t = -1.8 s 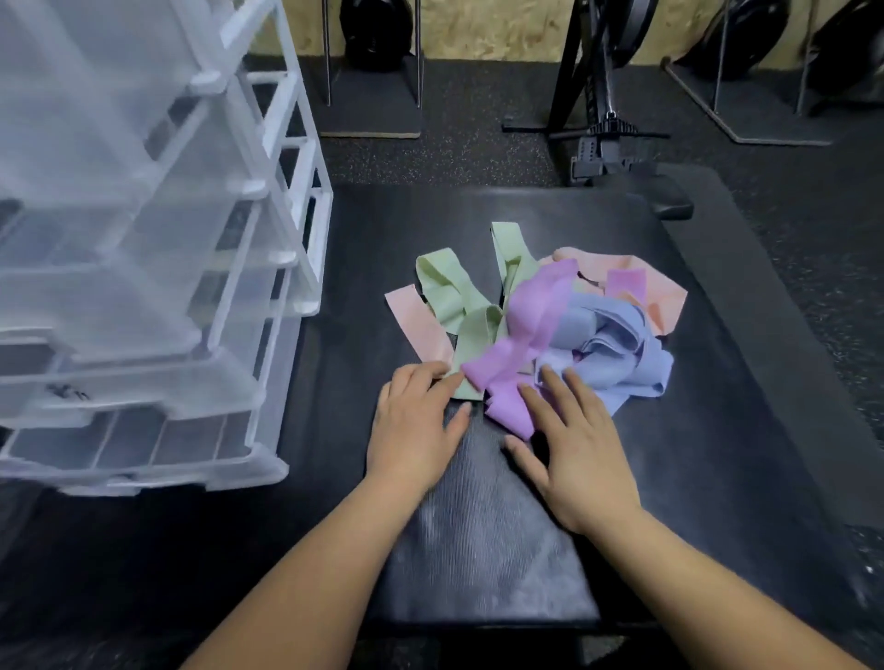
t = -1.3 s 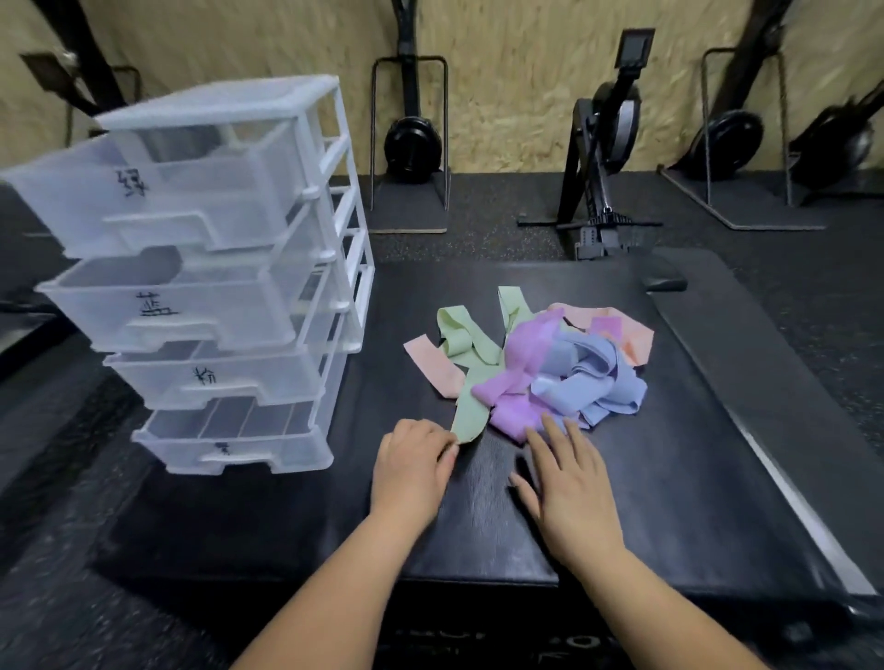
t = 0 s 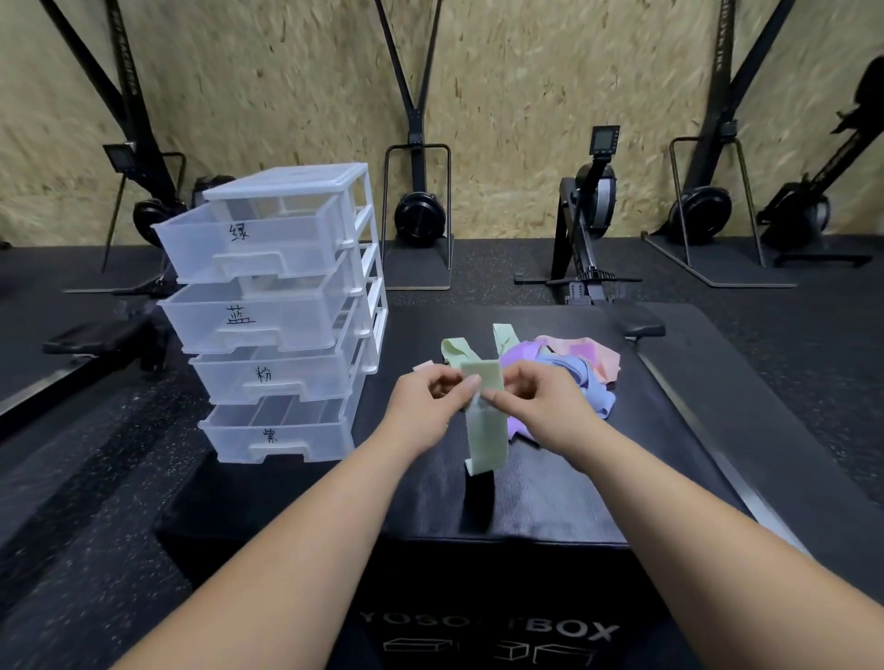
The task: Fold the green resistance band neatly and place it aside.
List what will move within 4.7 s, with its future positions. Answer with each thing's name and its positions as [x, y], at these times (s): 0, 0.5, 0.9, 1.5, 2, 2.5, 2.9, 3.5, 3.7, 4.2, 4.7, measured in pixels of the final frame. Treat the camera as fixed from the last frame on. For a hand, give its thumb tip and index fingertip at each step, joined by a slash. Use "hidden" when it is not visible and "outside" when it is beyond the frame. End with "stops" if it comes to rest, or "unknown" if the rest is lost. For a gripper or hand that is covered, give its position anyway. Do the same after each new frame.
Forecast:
green resistance band: [485, 417] [505, 445] [508, 480] [493, 488] [508, 488] stops
green resistance band: [459, 351] [459, 351] [459, 351] [459, 351] [459, 351] [459, 351] [475, 365] [487, 367] [491, 380] [499, 386] [499, 403]
left hand: [474, 384]/[469, 388] [464, 468]/[457, 463] [434, 466]/[434, 455] [437, 453]/[428, 436] [445, 416]/[433, 397] [444, 416]/[432, 408] [441, 412]/[432, 404] [484, 347]/[480, 325] [497, 354]/[492, 337] [491, 368]/[495, 355] [493, 372]/[498, 361]
right hand: [484, 393]/[493, 392] [560, 410]/[579, 422] [578, 477]/[592, 472] [562, 468]/[560, 452] [470, 406]/[467, 382] [452, 380]/[454, 385] [489, 355]/[487, 352] [505, 327]/[505, 320] [504, 341]/[504, 325] [509, 344]/[511, 334] [517, 337]/[515, 330]

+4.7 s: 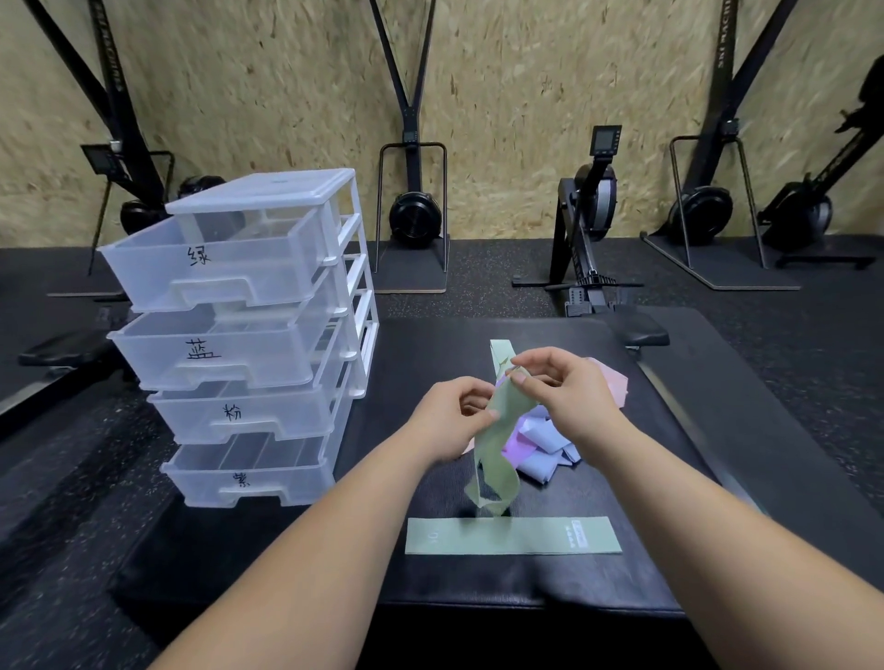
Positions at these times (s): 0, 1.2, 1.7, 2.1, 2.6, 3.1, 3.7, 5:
green resistance band: [497, 442] [485, 442] [487, 454] [486, 439] [508, 489] [507, 534] stops
left hand: [491, 413]/[496, 400] [473, 382]/[462, 388] [477, 396]/[479, 402] [459, 382]/[457, 381] [419, 466]/[413, 465] [419, 524]/[419, 514] [425, 557]/[427, 521] [475, 476]/[455, 428]
right hand: [518, 375]/[516, 367] [497, 385]/[497, 391] [485, 414]/[482, 396] [484, 454]/[492, 445] [572, 508]/[584, 501] [585, 536]/[587, 509] [585, 552]/[579, 527] [483, 436]/[486, 406]

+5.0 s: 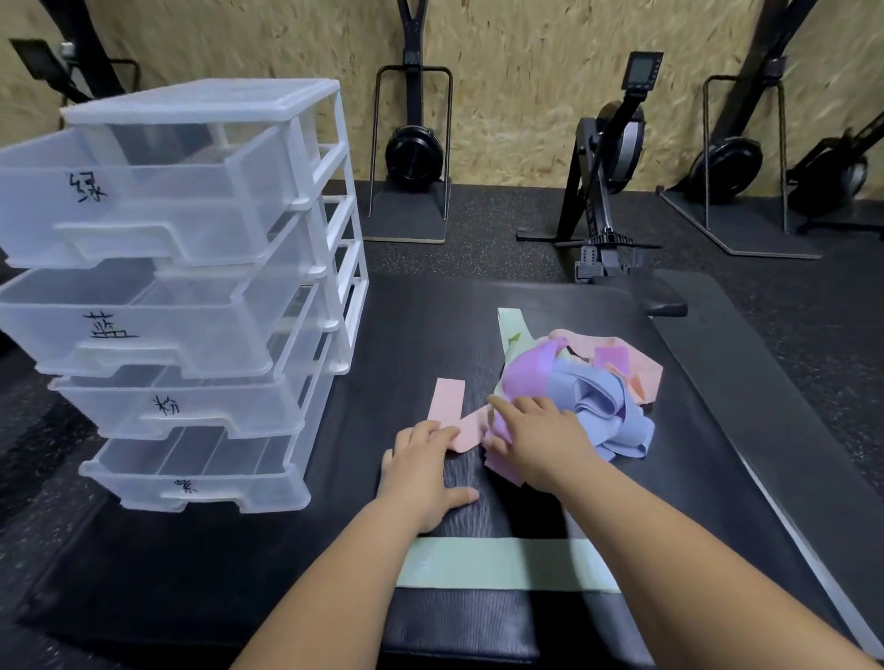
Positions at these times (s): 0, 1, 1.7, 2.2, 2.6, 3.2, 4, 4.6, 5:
green resistance band: hidden [545, 357] [535, 414] [510, 460] [527, 432] [521, 453] [534, 483] [524, 565] [518, 564]
left hand: [479, 486]/[456, 422] [489, 458]/[472, 398] [541, 365]/[542, 333] [504, 374]/[506, 361] [507, 383]/[516, 346] [534, 406]/[531, 405] [448, 512]/[446, 498] [406, 548]/[415, 528] [406, 551]/[412, 528]
right hand: [489, 436]/[494, 397] [573, 338]/[565, 330] [570, 342]/[563, 324] [529, 434]/[529, 397] [538, 375]/[566, 365] [548, 407]/[561, 406] [646, 446]/[646, 456] [633, 557]/[641, 552] [625, 569]/[640, 540]

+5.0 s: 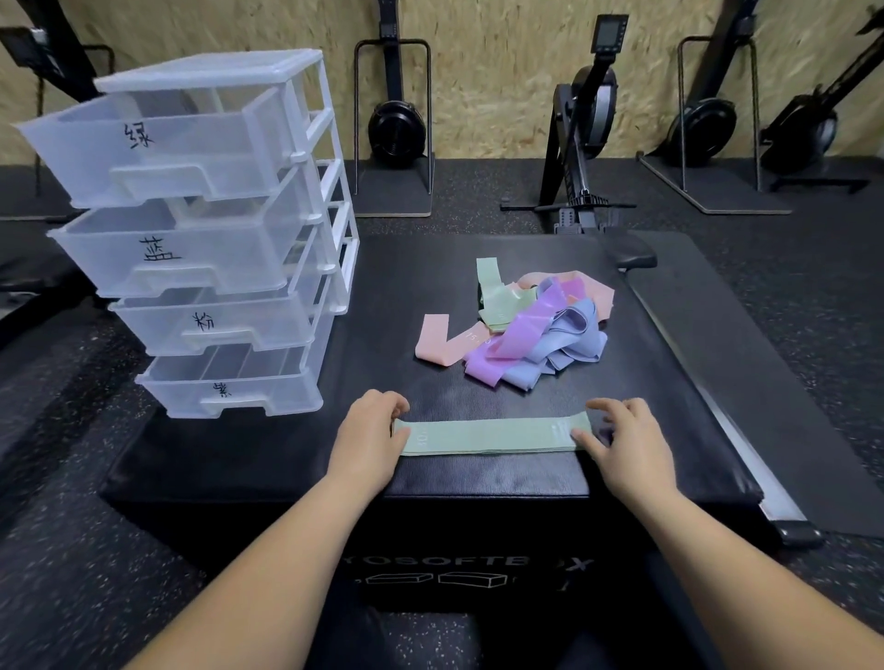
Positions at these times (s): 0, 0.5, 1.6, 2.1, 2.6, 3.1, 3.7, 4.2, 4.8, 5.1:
green resistance band: [506, 305] [506, 305] [499, 292] [499, 293] [489, 300] [466, 312] [439, 330] [458, 320] [490, 401] [494, 424]
left hand: [403, 428]/[406, 412] [407, 455]/[414, 422] [467, 357]/[456, 325] [460, 370]/[451, 341] [456, 340]/[464, 334] [437, 345]/[441, 342] [425, 315]/[430, 316] [370, 287]/[373, 284] [395, 392]/[391, 387] [399, 417]/[401, 407]
right hand: [574, 432]/[587, 411] [564, 452]/[562, 423] [494, 323]/[495, 307] [490, 322]/[496, 328] [486, 325]/[484, 327] [490, 347]/[488, 331] [439, 336]/[444, 326] [514, 342]/[522, 343] [581, 400]/[578, 387] [583, 415]/[582, 398]

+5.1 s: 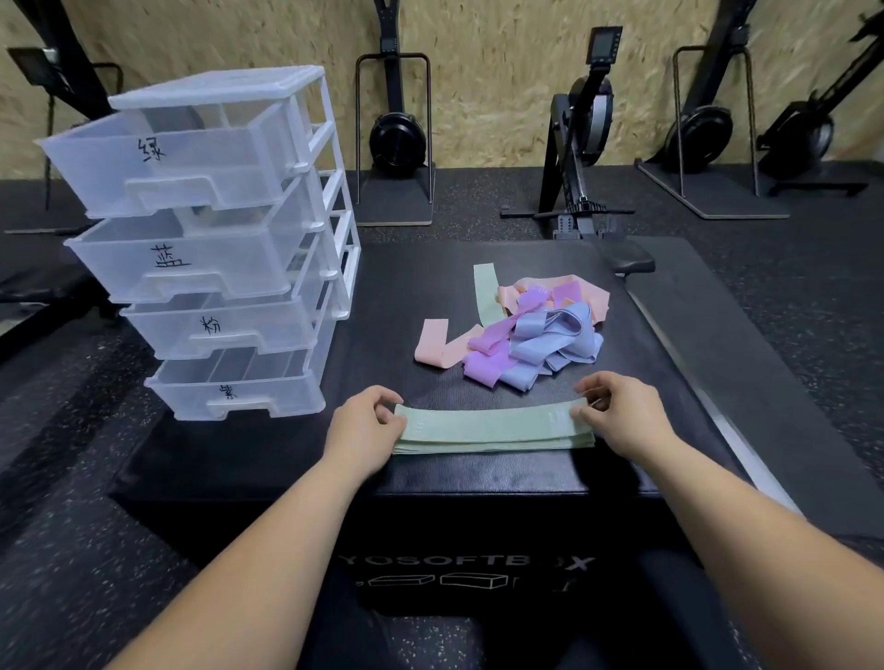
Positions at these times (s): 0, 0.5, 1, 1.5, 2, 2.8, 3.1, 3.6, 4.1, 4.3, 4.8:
green resistance band: [488, 293] [488, 293] [488, 293] [488, 293] [488, 293] [488, 306] [483, 303] [482, 316] [494, 315] [495, 327] [481, 316]
left hand: [399, 418]/[401, 408] [410, 429]/[411, 408] [412, 453]/[417, 419] [435, 401]/[431, 364] [466, 373]/[455, 339] [465, 379]/[454, 344] [465, 378]/[453, 344] [467, 374]/[454, 341] [484, 297]/[482, 274] [479, 295]/[480, 298] [478, 284]/[475, 280]
right hand: [578, 414]/[577, 398] [567, 428]/[567, 411] [555, 451]/[554, 424] [530, 389]/[530, 371] [489, 332]/[487, 315] [490, 345]/[507, 341] [501, 303]/[505, 307] [509, 277]/[512, 276] [487, 281]/[492, 287] [489, 290]/[492, 287] [496, 282]/[501, 285]

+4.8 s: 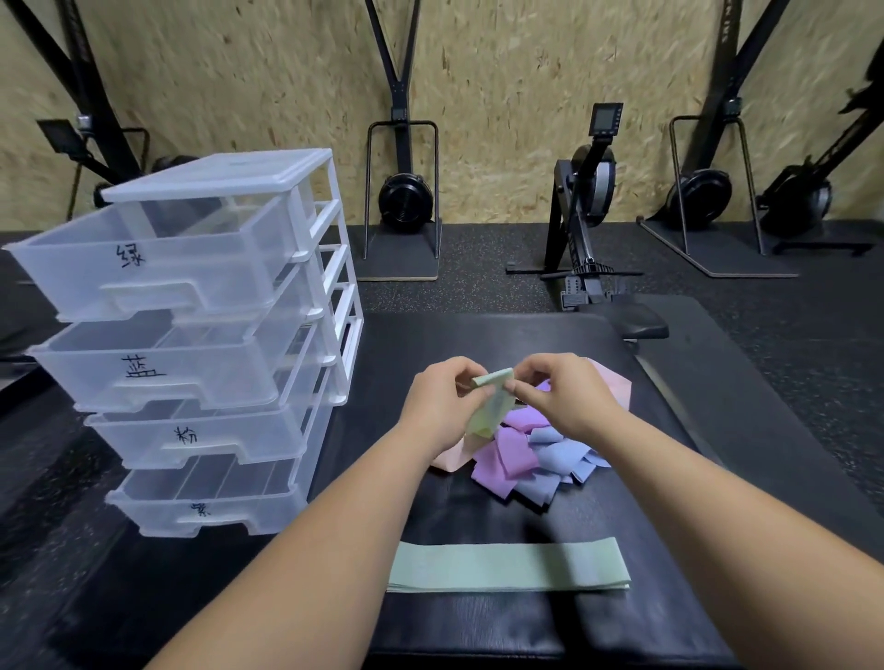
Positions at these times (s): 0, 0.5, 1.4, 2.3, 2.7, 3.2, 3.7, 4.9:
green resistance band: [490, 406] [471, 408] [502, 487] [503, 560] [504, 561] [500, 562] [516, 560] [516, 559]
left hand: [489, 389]/[486, 384] [462, 369]/[462, 376] [409, 521]/[413, 511] [397, 557]/[405, 539] [423, 596]/[429, 552] [416, 593]/[416, 559] [466, 595]/[462, 552] [492, 589]/[491, 563]
right hand: [509, 387]/[514, 391] [481, 371]/[488, 366] [606, 471]/[613, 484] [601, 573]/[608, 537] [582, 601]/[571, 556] [584, 595]/[569, 551] [613, 548]/[622, 537] [607, 551]/[621, 540]

